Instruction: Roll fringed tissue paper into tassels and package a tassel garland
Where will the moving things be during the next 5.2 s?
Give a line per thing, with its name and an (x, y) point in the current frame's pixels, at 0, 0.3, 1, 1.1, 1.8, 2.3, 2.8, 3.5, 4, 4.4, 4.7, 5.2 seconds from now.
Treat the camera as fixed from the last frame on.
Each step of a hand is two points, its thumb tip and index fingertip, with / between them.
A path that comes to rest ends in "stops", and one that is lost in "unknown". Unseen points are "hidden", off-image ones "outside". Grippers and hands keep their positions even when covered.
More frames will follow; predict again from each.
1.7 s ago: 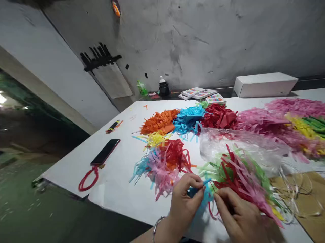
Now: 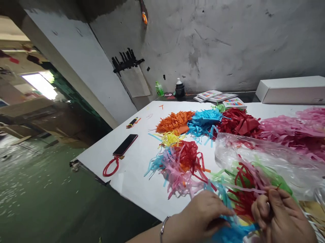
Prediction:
blue tissue tassel: (229, 226) (212, 237) (212, 237) (212, 237) (212, 237) (212, 237) (212, 237) (212, 237) (212, 237) (212, 237) (227, 237) outside
orange tissue tassel: hidden hidden (188, 153) (190, 156) (192, 162) (205, 185) (207, 198) (210, 206) (208, 196) (208, 206) (209, 203) (272, 211)
multicolored tassel garland: (256, 186) (256, 186) (256, 186) (256, 186) (256, 186) (256, 186) (256, 186) (256, 186) (256, 186) (256, 186) (256, 186) (291, 186)
white garland string: (316, 213) (316, 213) (316, 213) (316, 213) (316, 213) (316, 213) (316, 213) (316, 213) (316, 213) (316, 213) (316, 213) (236, 175)
thin metal needle: (278, 187) hidden hidden hidden hidden hidden hidden (223, 193) hidden hidden hidden hidden
left hand: (231, 228)/(238, 221) (184, 169)/(191, 171) (183, 158)/(188, 158) (183, 158)/(188, 159) (183, 161)/(181, 159) (197, 185)/(198, 185) (209, 190)/(211, 182) (215, 198)/(217, 193) (216, 207)/(226, 213) (224, 200)/(220, 203) (207, 167)/(207, 177) (172, 136)/(173, 136)
right hand: (271, 190)/(269, 198) (247, 196)/(245, 190) (230, 196)/(225, 194) (229, 196)/(223, 194) (212, 191)/(206, 193) (217, 179)/(214, 186) (225, 197)/(219, 196) (226, 204)/(220, 201) (224, 201)/(217, 187) (220, 207)/(218, 213) (234, 207)/(230, 209) outside/(305, 213)

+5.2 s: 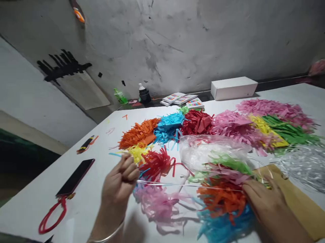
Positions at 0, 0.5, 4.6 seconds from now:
blue tissue tassel: (226, 223) hidden outside
orange tissue tassel: (222, 196) hidden (306, 183)
multicolored tassel garland: (229, 172) hidden (308, 155)
white garland string: (180, 185) (201, 164) (256, 184)
left hand: (126, 158)/(122, 161) (105, 147)/(105, 150) unknown

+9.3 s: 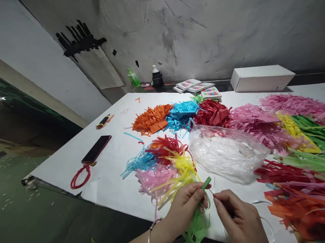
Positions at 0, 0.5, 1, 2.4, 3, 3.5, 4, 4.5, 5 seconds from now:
green tissue tassel: (197, 223) (205, 214) (205, 219) (184, 218) stops
yellow tissue tassel: (182, 172) (182, 172) (182, 172) (194, 179) (197, 199) (195, 201) (185, 197) (171, 191) (216, 228)
pink tissue tassel: (155, 180) (155, 180) (155, 180) (155, 180) (155, 180) (155, 180) (155, 180) (155, 180) (141, 183)
white garland string: (262, 208) (260, 208) (256, 206) (266, 211) (264, 208) (264, 209) (260, 208) (256, 210) (232, 215)
thin metal needle: (211, 192) (208, 187) (206, 190) hidden (210, 181) (210, 186) (205, 179) (208, 182) hidden
left hand: (206, 189)/(212, 196) (211, 201)/(213, 208) (212, 205)/(214, 202) (183, 181)/(189, 170) (200, 185)/(207, 184) (202, 187)/(208, 190) (203, 193)/(208, 201) (206, 203)/(209, 202) (170, 174)/(171, 176)
right hand: (214, 201)/(212, 206) (213, 195)/(207, 187) (213, 193)/(213, 198) (221, 183)/(217, 184) (214, 192)/(211, 193) (213, 195)/(210, 200) (212, 188)/(210, 177) (209, 192)/(208, 193) (253, 175)/(248, 169)

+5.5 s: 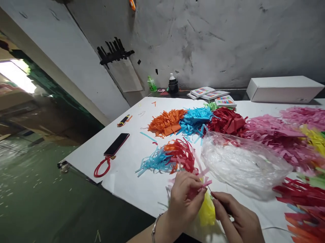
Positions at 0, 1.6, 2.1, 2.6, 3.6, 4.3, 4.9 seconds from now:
pink tissue tassel: (196, 184) (217, 196) (233, 197) stops
red tissue tassel: (182, 155) (182, 155) (190, 160) (216, 197) (217, 202) (213, 203) (213, 203)
white garland string: hidden hidden (275, 228) (291, 233) (290, 231) (290, 231) (293, 229)
thin metal needle: hidden (271, 176) (300, 190) hidden hidden (222, 189) (223, 188)
left hand: (203, 188)/(202, 190) (219, 209)/(223, 205) (187, 158)/(190, 159) (221, 191)/(216, 188) (217, 188)/(218, 195) (213, 190)/(214, 196) (212, 190)/(214, 191)

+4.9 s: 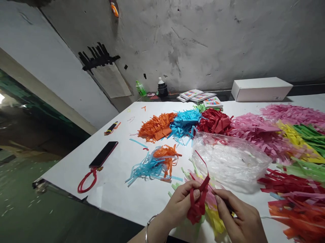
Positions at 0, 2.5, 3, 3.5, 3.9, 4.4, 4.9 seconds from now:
blue tissue tassel: (147, 168) (147, 168) (161, 170) (197, 198) (197, 200) (199, 201) (199, 202)
orange tissue tassel: (166, 157) (137, 147) (138, 170) (184, 199) (185, 200) (189, 201) (190, 203)
white garland string: (269, 217) hidden hidden (263, 218) stops
left hand: (200, 191)/(203, 192) (128, 138)/(130, 132) (162, 163)/(165, 166) (199, 188)/(198, 185) (199, 185)/(197, 184) (203, 195)/(202, 198) (202, 194)/(203, 199)

